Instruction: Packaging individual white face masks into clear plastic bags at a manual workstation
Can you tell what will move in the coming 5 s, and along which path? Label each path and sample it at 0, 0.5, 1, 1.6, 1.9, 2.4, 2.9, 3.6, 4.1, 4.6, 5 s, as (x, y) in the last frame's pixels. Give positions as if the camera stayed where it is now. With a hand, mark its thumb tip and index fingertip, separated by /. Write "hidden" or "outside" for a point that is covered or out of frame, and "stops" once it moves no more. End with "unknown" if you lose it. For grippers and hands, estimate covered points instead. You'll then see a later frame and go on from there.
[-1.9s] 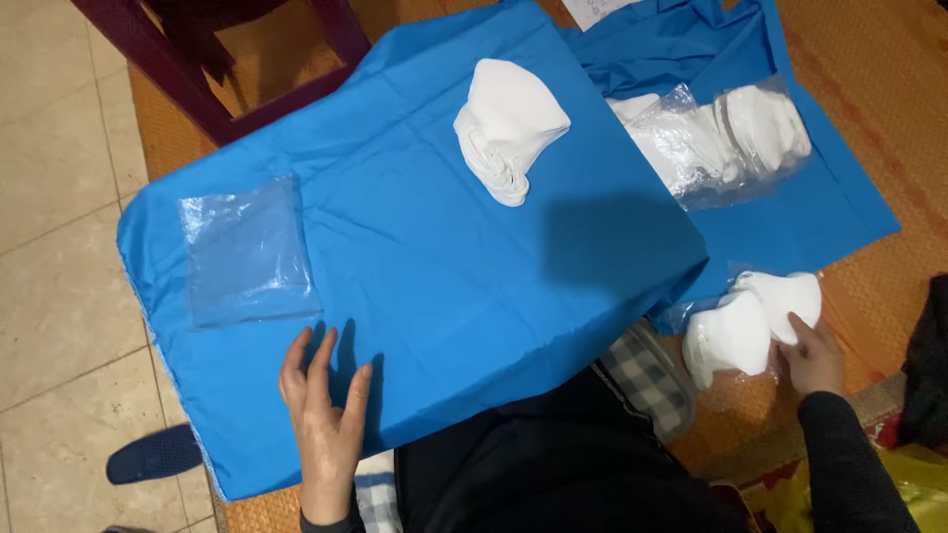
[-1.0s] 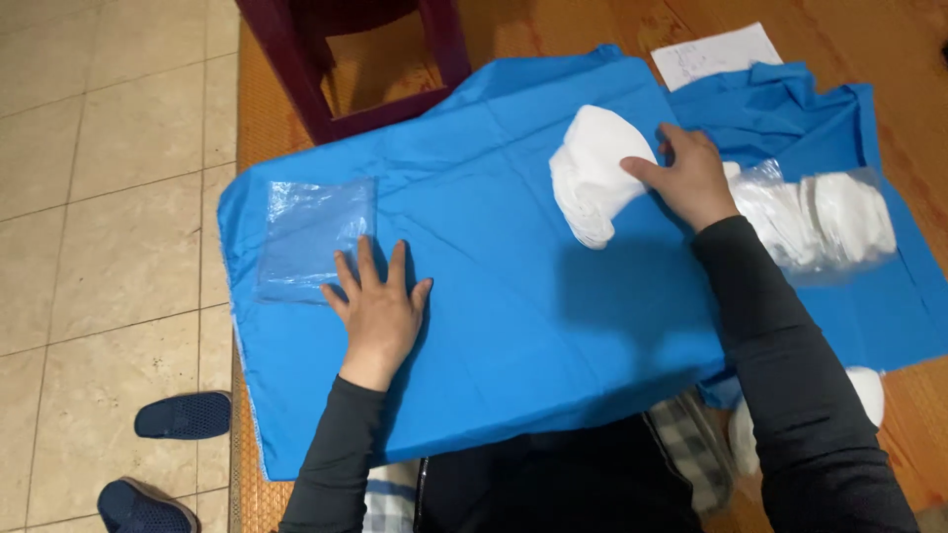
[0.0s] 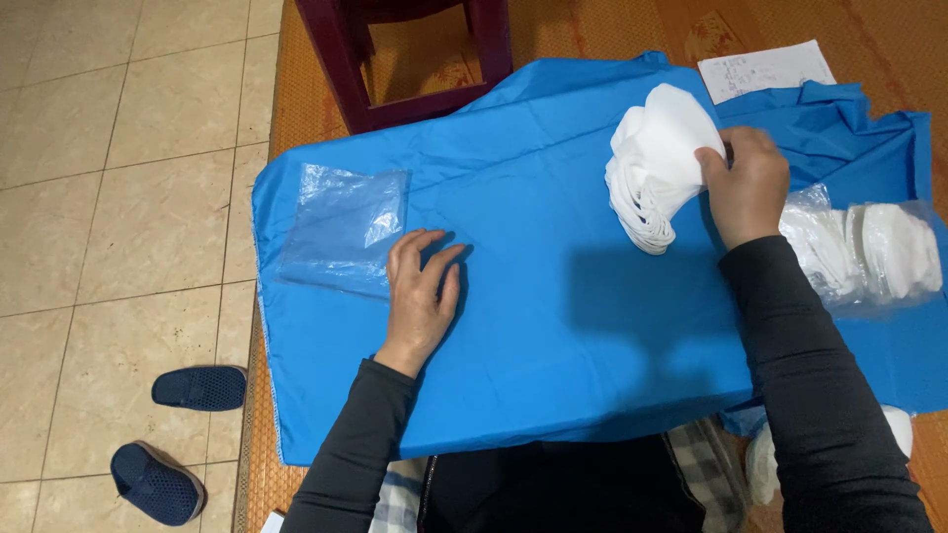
white face mask: (675, 144) (687, 139) (534, 195) (531, 221) (531, 220) (533, 219) (533, 219) (533, 219) hidden hidden hidden
white face mask: hidden hidden (672, 147) (672, 147) (672, 147) (672, 148) (671, 143) (681, 145) (528, 202) (529, 216) (528, 219)
left hand: (454, 264)/(462, 247) (455, 266)/(463, 251) (492, 244)/(474, 206) (456, 246)/(465, 234) (459, 248)/(466, 231) (479, 247)/(465, 223) (473, 241)/(462, 221) (473, 240)/(461, 219) (480, 240)/(462, 204) (472, 250)/(471, 231) (461, 245)/(466, 233)
right hand: (704, 152)/(718, 146) (729, 140)/(734, 136) (575, 208)/(574, 193) (573, 225)/(557, 212) (571, 233)/(558, 217) (692, 165)/(732, 125) (707, 156)/(721, 148) (722, 153)/(725, 145) (571, 216)/(572, 186) (569, 219)/(557, 194) (572, 233)/(556, 218)

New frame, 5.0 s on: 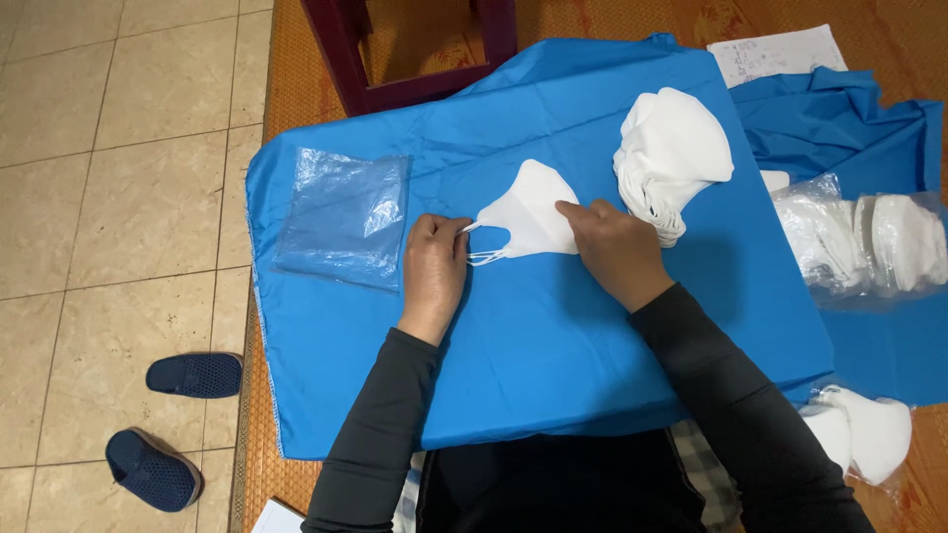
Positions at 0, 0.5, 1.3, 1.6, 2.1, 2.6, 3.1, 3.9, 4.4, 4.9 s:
white face mask: (681, 141) (681, 141) (680, 136) (607, 149) (537, 197) (534, 211) stops
left hand: (463, 236)/(468, 224) (482, 238)/(467, 212) (476, 230)/(464, 207) (490, 234)/(467, 184) (465, 228)/(465, 199) (474, 245)/(473, 222) (467, 240)/(469, 222) (476, 232)/(463, 208) stops
right hand: (578, 225)/(562, 210) (667, 156)/(672, 134) (717, 133)/(721, 135) (646, 164)/(651, 149) (578, 205)/(580, 159) (571, 216)/(558, 196) (579, 218)/(561, 207) (700, 156)/(724, 129) (708, 151)/(718, 136) (733, 138)/(739, 131)

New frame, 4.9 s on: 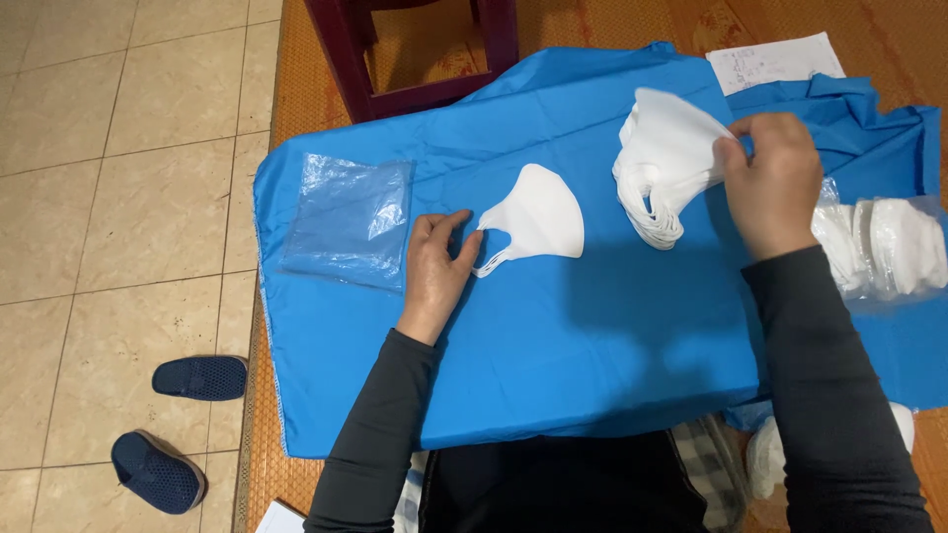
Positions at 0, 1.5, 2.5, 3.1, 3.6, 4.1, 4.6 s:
white face mask: (675, 142) (533, 212) stops
left hand: (478, 234)/(467, 210) (475, 245)/(475, 228) (460, 240)/(471, 230) (469, 240)/(472, 224) (472, 241)/(474, 214) (475, 244)/(475, 204) (496, 229)/(509, 183)
right hand: (730, 142)/(736, 135) (578, 219)/(570, 190) (580, 228)/(566, 206) (581, 227)/(564, 204) (565, 224)/(577, 187) (575, 229)/(580, 194) (571, 253)/(567, 207)

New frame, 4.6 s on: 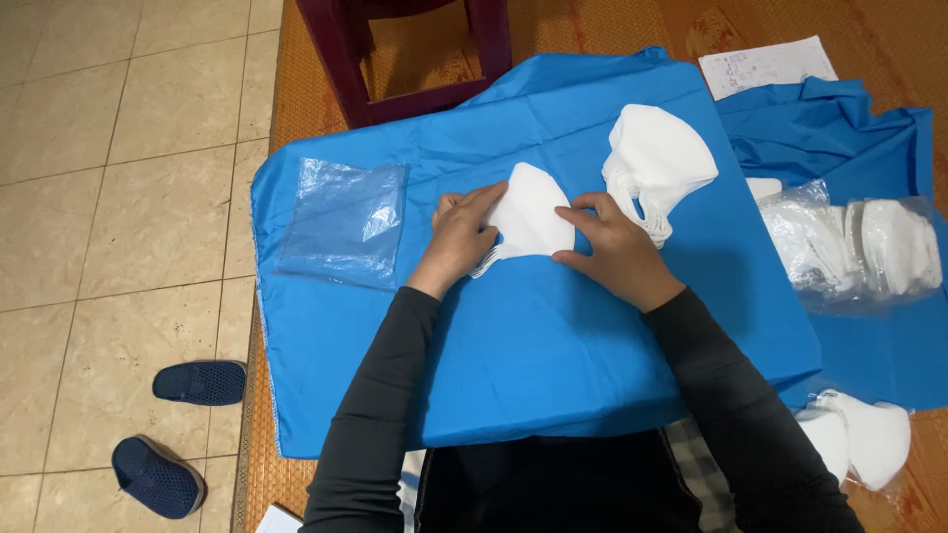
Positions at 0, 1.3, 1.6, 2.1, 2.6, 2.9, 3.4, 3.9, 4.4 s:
white face mask: (661, 154) (661, 154) (660, 152) (659, 148) (672, 144) (652, 141) (533, 192) (529, 211) (527, 212)
left hand: (489, 232)/(502, 187) (473, 233)/(464, 210) (469, 232)/(463, 211) (469, 232)/(462, 211) (470, 233)/(462, 211) (468, 228)/(461, 205) (475, 236)/(460, 197) (474, 246)/(468, 220) (459, 242)/(466, 227)
right hand: (563, 255)/(558, 210) (679, 157)/(690, 129) (690, 165)/(701, 149) (696, 162)/(708, 158) (714, 157)/(716, 132) (697, 152)/(698, 148) (575, 220)/(580, 177) (572, 226)/(564, 196) (568, 232)/(553, 214)

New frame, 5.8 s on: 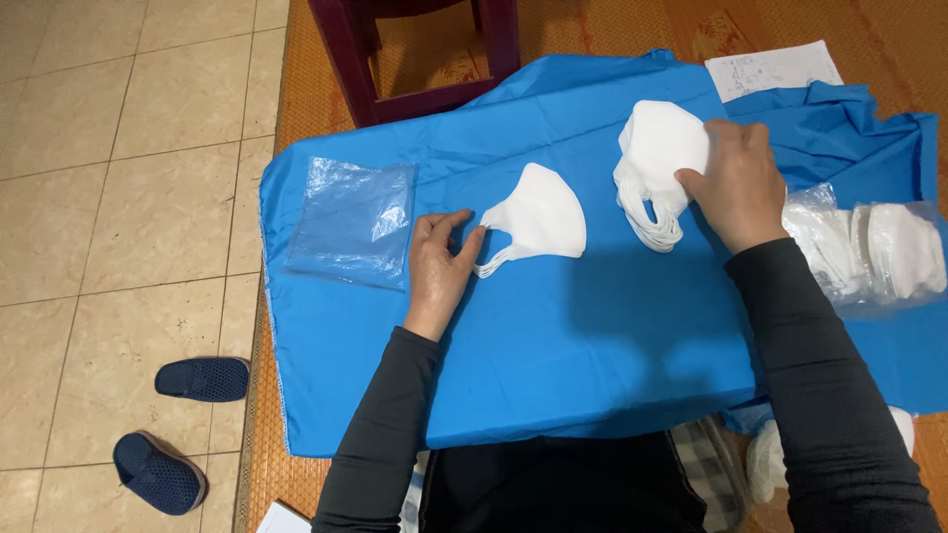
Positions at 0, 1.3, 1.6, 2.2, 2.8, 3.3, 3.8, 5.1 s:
white face mask: (667, 151) (545, 188) (545, 197) (536, 213) stops
white face mask: hidden (671, 158) (671, 158) (671, 158) (671, 158) (671, 158) (667, 155) (636, 153)
left hand: (479, 230)/(470, 211) (499, 240)/(477, 194) (477, 234)/(474, 206) (479, 246)/(476, 225) (478, 244)/(475, 227) (476, 227)/(466, 210) (471, 227)/(464, 211) (484, 228)/(473, 199)
right hand: (678, 179)/(711, 128) (592, 211)/(586, 186) (593, 207)/(595, 167) (575, 222)/(563, 201) (578, 225)/(567, 209) (683, 168)/(718, 115) (681, 176)/(712, 135) (686, 146)/(693, 146)

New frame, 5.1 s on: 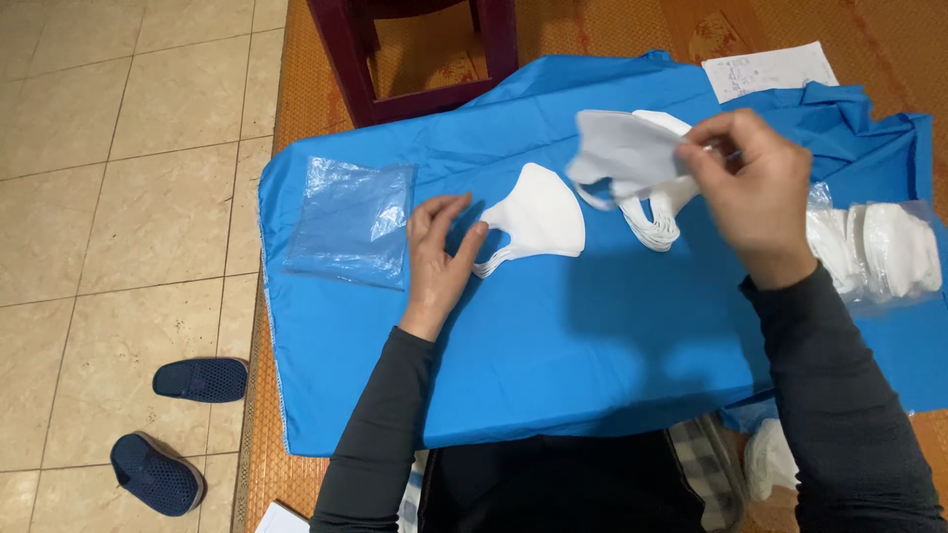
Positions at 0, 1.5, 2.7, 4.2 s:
white face mask: (633, 151) (532, 213) (536, 215) hidden
white face mask: hidden (666, 157) (666, 157) (541, 185)
left hand: (482, 227)/(471, 198) (481, 243)/(474, 220) (477, 230)/(464, 207) (478, 229)/(462, 188)
right hand: (683, 144)/(689, 145) (571, 218)/(560, 195) (684, 164)/(726, 116) (584, 202)/(586, 173)

